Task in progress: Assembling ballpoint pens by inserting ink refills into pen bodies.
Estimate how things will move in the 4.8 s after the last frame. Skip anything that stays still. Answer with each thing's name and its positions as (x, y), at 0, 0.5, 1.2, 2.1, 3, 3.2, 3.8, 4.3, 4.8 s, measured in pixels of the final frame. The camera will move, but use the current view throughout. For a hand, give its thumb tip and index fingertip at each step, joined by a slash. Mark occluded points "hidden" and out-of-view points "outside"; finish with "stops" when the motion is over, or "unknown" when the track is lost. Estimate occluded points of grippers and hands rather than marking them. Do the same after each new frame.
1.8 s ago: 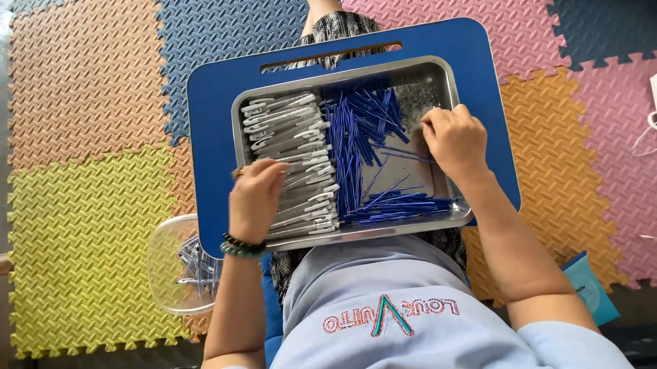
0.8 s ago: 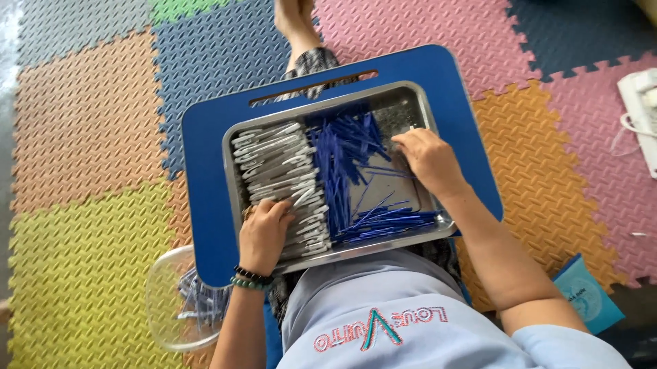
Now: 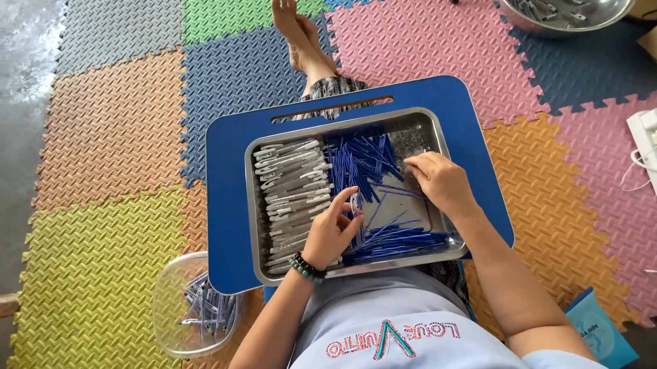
thin blue ink refill: hidden hidden hidden (381, 190) (350, 188) hidden hidden hidden hidden
left hand: (357, 218)/(353, 186) (360, 220)/(359, 195) (362, 219)/(361, 200) (351, 213)/(348, 196) (349, 216)/(346, 193) (349, 215)/(344, 191) (352, 215)/(345, 190) (356, 219)/(353, 195) (356, 216)/(353, 196)
right hand: (410, 168)/(407, 165) (359, 202)/(358, 193) (362, 203)/(360, 195) (396, 196)/(399, 192) (358, 182)/(355, 172) (370, 193)/(367, 182) (363, 184)/(360, 166) (354, 189)/(353, 164) (352, 193)/(353, 160)

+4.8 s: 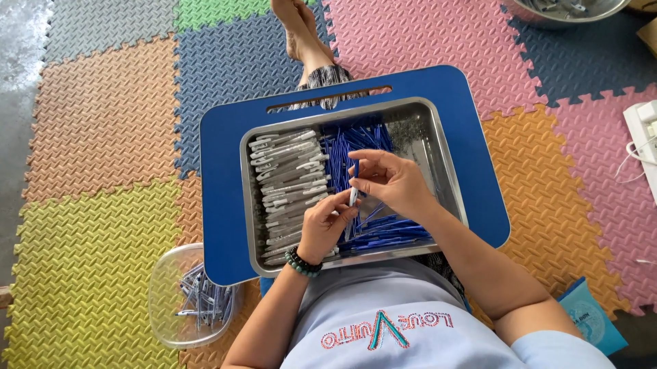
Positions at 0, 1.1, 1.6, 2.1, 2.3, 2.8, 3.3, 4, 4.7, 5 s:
white and clear pen body: (352, 201) (353, 203) (352, 200) (352, 205) (353, 203) (199, 228) hidden hidden hidden hidden
blue pen plunger: (356, 171) (369, 167) (365, 173) hidden hidden hidden hidden hidden hidden hidden
left hand: (356, 209)/(353, 189) (346, 219)/(348, 206) (344, 218)/(346, 205) (341, 220)/(347, 209) (342, 219)/(346, 209) (204, 249)/(203, 234) (222, 209)/(221, 200) (300, 175)/(298, 166) (360, 210)/(358, 173) (363, 216)/(358, 184)
right hand: (352, 186)/(353, 152) (370, 160)/(366, 151) (368, 164)/(366, 164) (370, 178)/(367, 176) (370, 177)/(368, 179) (410, 158)/(410, 156) (407, 171)/(412, 170) (404, 170)/(399, 163) (379, 171)/(380, 164) (363, 185)/(363, 176)

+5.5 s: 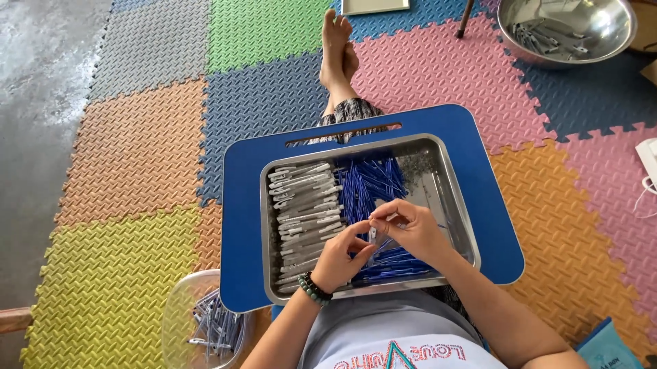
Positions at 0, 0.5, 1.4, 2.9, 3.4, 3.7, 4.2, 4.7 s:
thin blue ink refill: hidden hidden (402, 211) (379, 195) (378, 199) hidden hidden hidden
left hand: (371, 252)/(368, 222) (369, 249)/(367, 217) (362, 239)/(361, 213) (364, 245)/(366, 224) (367, 247)/(366, 228) (364, 244)/(363, 225) stops
right hand: (373, 226)/(373, 218) (396, 214)/(396, 207) (405, 225)/(408, 219) (381, 202)/(388, 174) (379, 207)/(383, 175) (391, 197)/(388, 193) (402, 212)/(393, 203) (387, 214)/(380, 186)

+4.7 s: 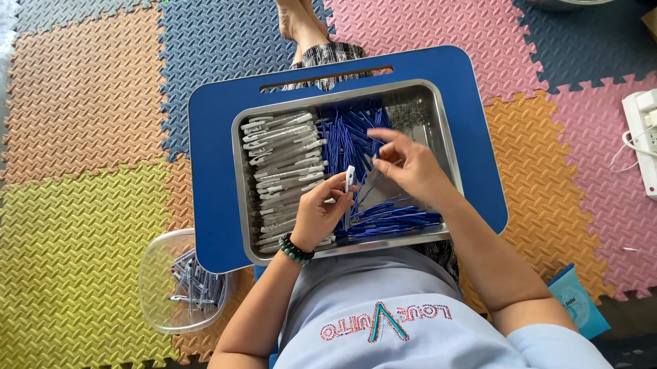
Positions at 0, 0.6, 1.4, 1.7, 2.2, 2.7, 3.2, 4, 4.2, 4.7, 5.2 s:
white and clear pen body: (349, 187) (352, 186) (350, 184) (352, 184) (352, 182) (355, 183) (358, 184) (359, 186) (340, 180) (189, 274) hidden
blue pen plunger: (374, 155) (362, 154) (360, 162) (360, 163) hidden hidden hidden hidden hidden hidden hidden
left hand: (350, 195)/(347, 171) (351, 197)/(352, 174) (348, 193)/(350, 174) (347, 195)/(350, 176) (347, 193)/(350, 183) (349, 197)/(352, 186) (351, 198)/(352, 187) (352, 199)/(354, 189) (333, 195)/(336, 184) (187, 287)/(188, 277) (279, 168)/(283, 160)
right hand: (376, 165)/(370, 134) (362, 157)/(360, 134) (363, 152)/(361, 153) (364, 155)/(363, 157) (366, 155)/(365, 158) (367, 160)/(370, 165) (368, 154)/(376, 169) (365, 152)/(381, 173) (385, 136)/(385, 149) (417, 141)/(425, 139) (413, 141)/(420, 142)

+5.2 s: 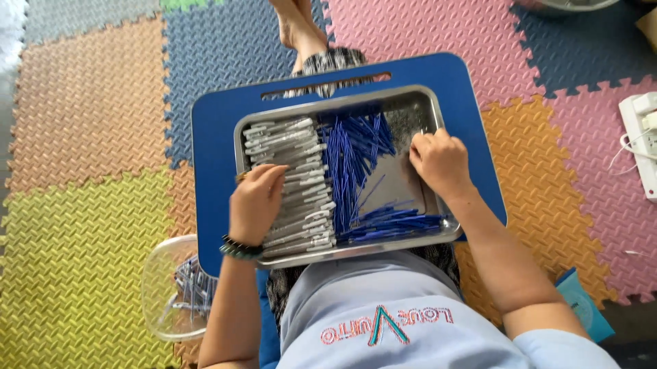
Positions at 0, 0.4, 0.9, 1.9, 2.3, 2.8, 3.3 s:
white and clear pen body: hidden hidden hidden hidden (328, 172) (356, 193) (361, 194)
left hand: (282, 176)/(286, 168) (306, 162)/(305, 158) (306, 163)/(307, 159) (306, 166)/(306, 161) (329, 177)/(330, 168) (361, 202)/(357, 183) (363, 202)/(360, 184)
right hand: (413, 149)/(419, 150) (414, 151)/(412, 143) (414, 148)/(411, 140) (403, 148)/(400, 144) (399, 147)/(397, 140) (361, 184)/(358, 175) (363, 182)/(364, 174)

